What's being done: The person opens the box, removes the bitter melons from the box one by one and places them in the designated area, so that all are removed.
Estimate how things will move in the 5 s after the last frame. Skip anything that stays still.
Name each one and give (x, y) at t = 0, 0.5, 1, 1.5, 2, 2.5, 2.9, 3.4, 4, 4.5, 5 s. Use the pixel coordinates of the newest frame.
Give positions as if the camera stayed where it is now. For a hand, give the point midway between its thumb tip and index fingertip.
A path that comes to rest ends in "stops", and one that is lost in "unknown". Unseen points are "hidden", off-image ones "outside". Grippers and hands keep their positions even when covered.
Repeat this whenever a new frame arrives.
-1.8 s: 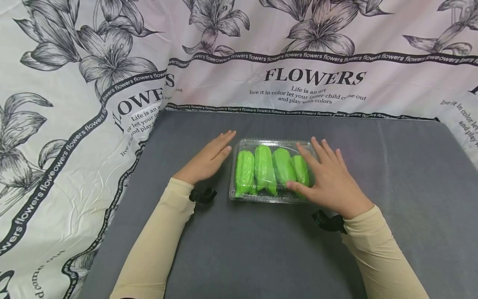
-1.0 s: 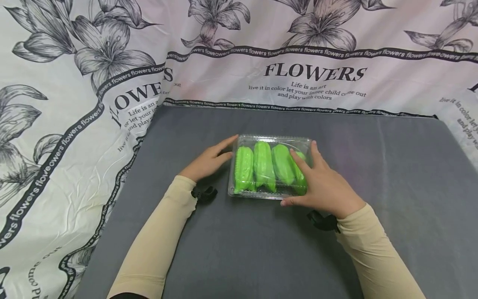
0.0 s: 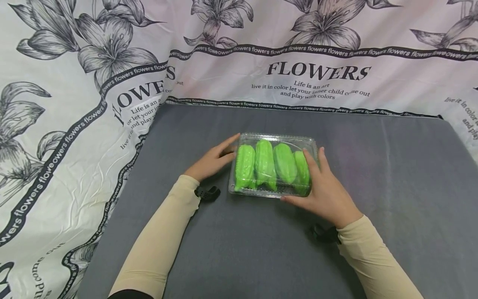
clear plastic clamshell box: (273, 165) (273, 166) (274, 165) (274, 166) (273, 166) (272, 165) (273, 165) (274, 164) (276, 162) (276, 155) (276, 149)
right hand: (296, 172) (305, 174) (308, 174) (310, 176) (313, 178) (315, 177) (317, 176) (318, 171) (323, 149) (330, 131) (326, 113)

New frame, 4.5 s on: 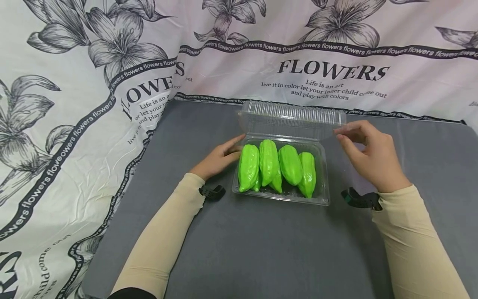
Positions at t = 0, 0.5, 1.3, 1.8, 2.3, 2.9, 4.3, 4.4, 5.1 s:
clear plastic clamshell box: (284, 156) (284, 150) (283, 147) (284, 146) (283, 150) stops
right hand: (342, 133) (339, 114) (332, 101) (326, 104) (322, 112) (319, 116) (327, 125) (326, 128) (299, 154)

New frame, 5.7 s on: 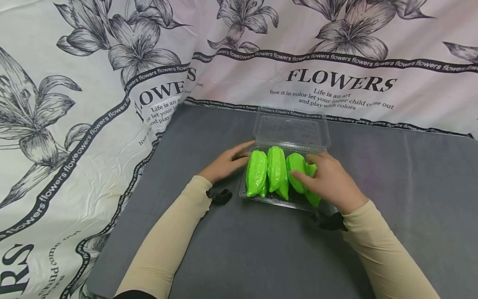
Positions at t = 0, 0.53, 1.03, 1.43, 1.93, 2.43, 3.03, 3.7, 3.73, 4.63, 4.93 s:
green bitter melon: (297, 173) (297, 171) (300, 170) (310, 159) (335, 145) (347, 142) (343, 149) stops
right hand: (301, 167) (298, 170) (305, 165) (314, 157) (339, 145) (350, 141) (348, 149) (348, 148) (348, 148) (357, 146) (352, 146)

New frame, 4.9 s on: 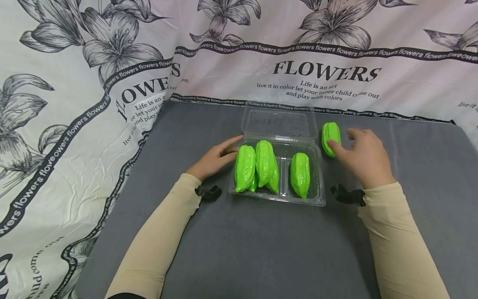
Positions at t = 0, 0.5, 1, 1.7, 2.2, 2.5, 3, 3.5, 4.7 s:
green bitter melon: (300, 174) (300, 174) (300, 174) (294, 175) (294, 174) (296, 171) (299, 164) (307, 156) (349, 134)
right hand: (339, 137) (313, 150) (300, 161) (296, 172) (298, 171) (299, 167) (303, 158) (312, 149) (356, 127)

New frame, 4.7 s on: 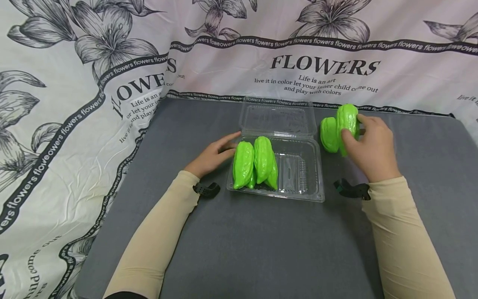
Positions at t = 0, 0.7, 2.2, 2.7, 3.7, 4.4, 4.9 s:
green bitter melon: (347, 128) (354, 132) (350, 137) stops
right hand: (354, 121) (360, 124) (357, 128) (357, 128) (357, 122) (330, 130) (315, 134)

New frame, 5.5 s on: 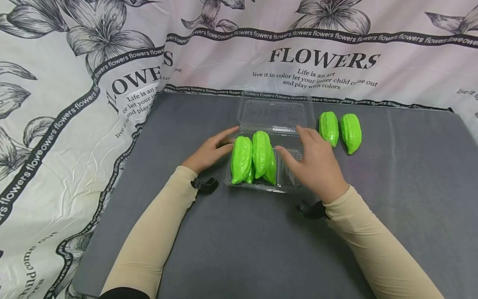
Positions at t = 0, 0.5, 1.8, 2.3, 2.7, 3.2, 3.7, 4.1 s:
green bitter melon: (261, 153) (261, 153) (263, 150) (270, 142) (282, 134) (304, 122) (325, 119) (346, 117)
right hand: (291, 138) (272, 150) (269, 151) (277, 146) (289, 138) (312, 128) (332, 127) (351, 120)

